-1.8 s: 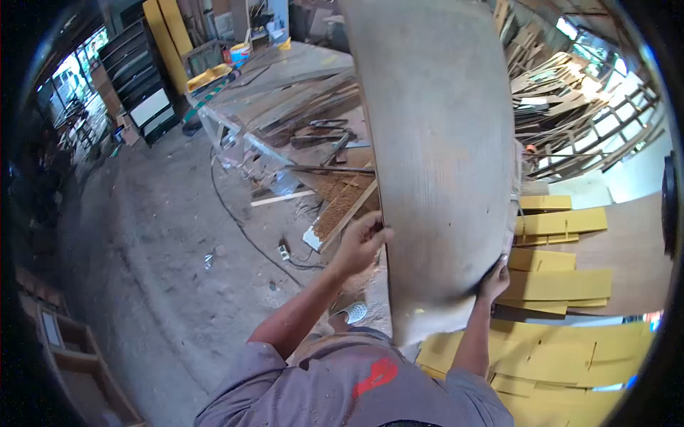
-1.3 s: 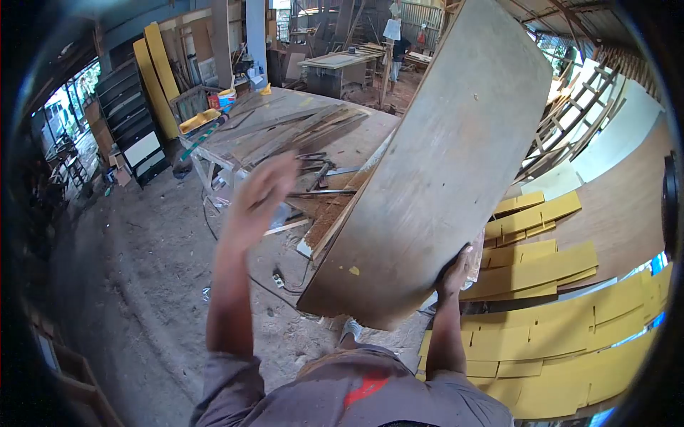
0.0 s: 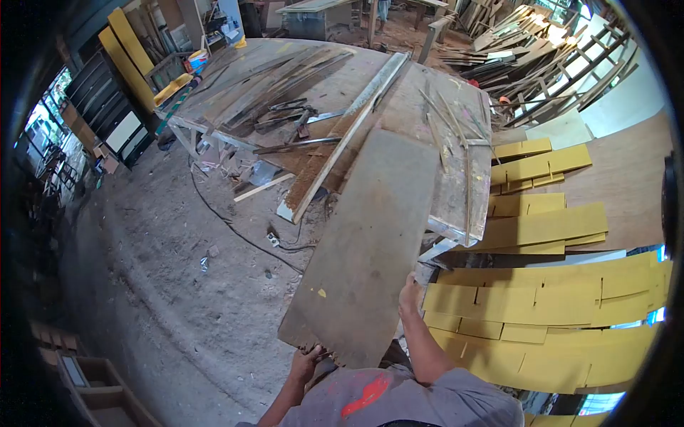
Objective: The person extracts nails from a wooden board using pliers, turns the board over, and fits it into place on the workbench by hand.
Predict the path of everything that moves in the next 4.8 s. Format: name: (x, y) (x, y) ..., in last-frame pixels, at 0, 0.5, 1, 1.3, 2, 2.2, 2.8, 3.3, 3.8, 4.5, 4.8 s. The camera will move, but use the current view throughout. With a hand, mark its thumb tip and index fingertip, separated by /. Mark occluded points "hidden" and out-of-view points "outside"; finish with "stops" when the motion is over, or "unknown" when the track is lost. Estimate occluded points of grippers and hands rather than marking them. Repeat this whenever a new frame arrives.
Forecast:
grey-brown plywood board: (366, 251) (350, 225) (353, 207) (359, 200) (370, 186) (371, 183) (374, 168) (382, 154) (389, 143) (397, 125) (401, 123)
left hand: (319, 347)/(320, 341) (310, 323)/(312, 318) (324, 312)/(326, 312) (321, 316)/(320, 316) (331, 297)/(335, 304) (332, 295)/(337, 304) (347, 265)/(349, 275) (356, 246)/(360, 256) (369, 220)/(369, 227) (380, 193)/(381, 199) (380, 193)/(381, 199)
right hand: (412, 271)/(406, 278) (389, 251)/(384, 256) (397, 220)/(413, 214) (403, 193)/(416, 186) (406, 182)/(418, 178) (408, 179)/(420, 175) (413, 161)/(425, 159) (419, 145)/(428, 146) (423, 134)/(431, 135) (407, 175)/(414, 154) (406, 192)/(411, 160)

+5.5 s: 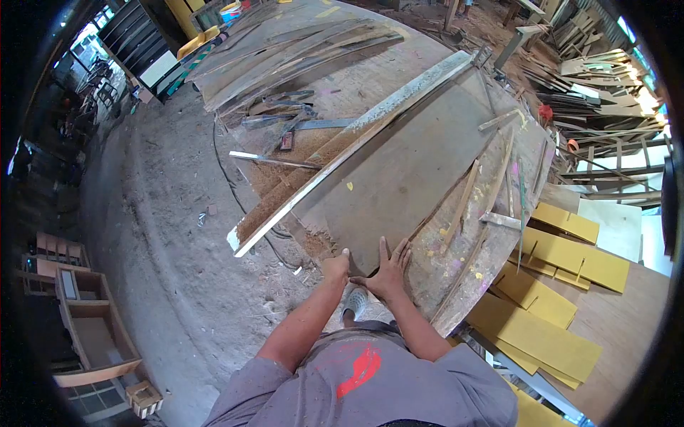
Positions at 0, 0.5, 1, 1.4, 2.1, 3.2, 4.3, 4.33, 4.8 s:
grey-brown plywood board: (406, 173) (408, 173) (371, 209) (318, 250) (288, 283) (318, 292) (120, 366) (120, 368) (227, 355)
left hand: (347, 250)/(345, 254) (347, 255)/(343, 256) (305, 295)/(302, 297) (257, 337)/(254, 338) (218, 356)/(227, 359) (248, 276)/(239, 259) (79, 345)/(79, 326) (78, 350)/(76, 332) (123, 353)/(131, 336)

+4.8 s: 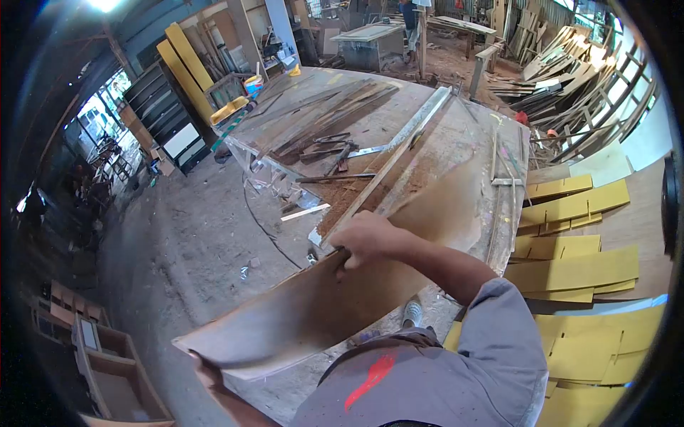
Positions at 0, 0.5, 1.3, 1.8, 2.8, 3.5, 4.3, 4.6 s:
grey-brown plywood board: (347, 290) (357, 288) (379, 243) (388, 226) (401, 210) (422, 173) (431, 157) (430, 152)
left hand: (189, 353)/(199, 338) (249, 363)/(259, 362) (310, 335)/(317, 333) (323, 321)/(327, 318) (343, 292)/(350, 289) (386, 234)/(396, 236) (407, 221)/(402, 237) (407, 216)/(408, 228)
right hand: (349, 266)/(343, 246) (339, 255)/(342, 239) (410, 258)/(431, 242) (419, 239)/(438, 224) (432, 213)/(450, 202) (441, 189)/(454, 178) (420, 229)/(427, 208) (422, 227)/(428, 208)

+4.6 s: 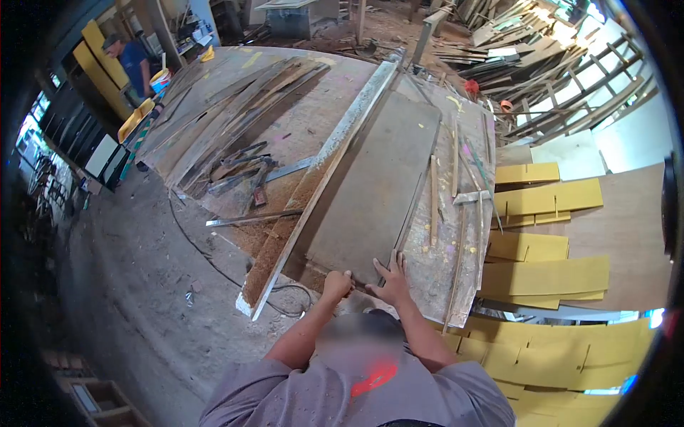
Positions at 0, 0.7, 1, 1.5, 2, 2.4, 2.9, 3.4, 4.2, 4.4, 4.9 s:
grey-brown plywood board: (376, 179) (401, 137) (406, 122) (414, 105) (428, 103) (433, 102) (431, 142) (407, 212) (337, 332) (325, 338) (301, 371)
left hand: (350, 271)/(352, 287) (373, 212)/(378, 221) (382, 191)/(386, 199) (397, 162)/(401, 170) (412, 155)/(399, 148) (404, 151)/(391, 145) (383, 212)/(371, 218) (349, 301)/(346, 307) (305, 420)/(313, 421) (298, 425)/(302, 422) outside
right hand: (369, 287)/(376, 260) (394, 226)/(401, 207) (404, 200)/(411, 184) (417, 171)/(424, 161) (446, 169)/(450, 163) (452, 163)/(459, 162) (458, 234)/(459, 238) (429, 326)/(428, 324) (331, 419)/(332, 418) (326, 411)/(327, 405) (331, 391)/(351, 378)

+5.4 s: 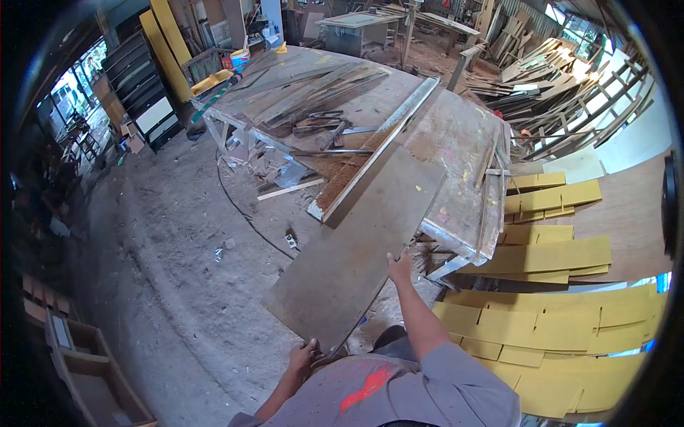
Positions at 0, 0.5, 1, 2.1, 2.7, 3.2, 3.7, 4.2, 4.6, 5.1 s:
grey-brown plywood board: (358, 243) (377, 220) (389, 200) (390, 200) (393, 194) (403, 178) (412, 164) (416, 160) (418, 156) (419, 147)
left hand: (314, 341)/(316, 344) (326, 321)/(329, 327) (338, 304)/(340, 310) (341, 303)/(342, 308) (348, 292)/(350, 299) (369, 262)/(372, 269) (382, 239)/(384, 247) (394, 222)/(395, 230) (394, 217)/(398, 228) (398, 208)/(402, 218)
right hand: (388, 255)/(409, 247) (404, 233)/(419, 227) (413, 217)/(428, 209) (415, 217)/(427, 210) (420, 207)/(433, 201) (428, 189)/(438, 185) (436, 172)/(447, 169) (429, 179)/(441, 163) (412, 227)/(416, 202) (416, 220)/(418, 196)

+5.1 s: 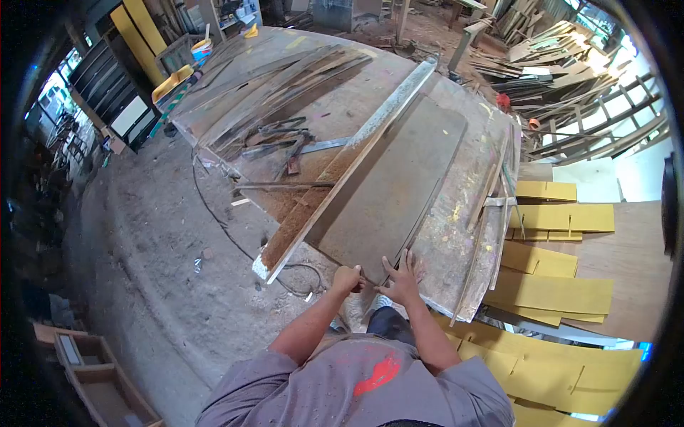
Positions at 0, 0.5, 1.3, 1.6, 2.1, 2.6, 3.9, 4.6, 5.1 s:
grey-brown plywood board: (393, 184) (410, 161) (433, 133) (438, 123) (444, 119) (446, 109) (472, 119) (433, 195) (357, 268)
left hand: (359, 265)/(363, 278) (375, 240)/(378, 250) (400, 198)/(398, 210) (412, 181)/(415, 194) (418, 171)/(421, 181) (425, 157)/(429, 166) (438, 164)/(431, 167) (391, 286)/(394, 287) (278, 363)/(283, 364)
right hand: (377, 290)/(383, 258) (397, 261)/(403, 230) (426, 210)/(429, 185) (430, 200)/(434, 175) (436, 184)/(442, 164) (442, 170)/(448, 155) (491, 186)/(491, 189) (424, 299)/(424, 291) (404, 284)/(422, 274)

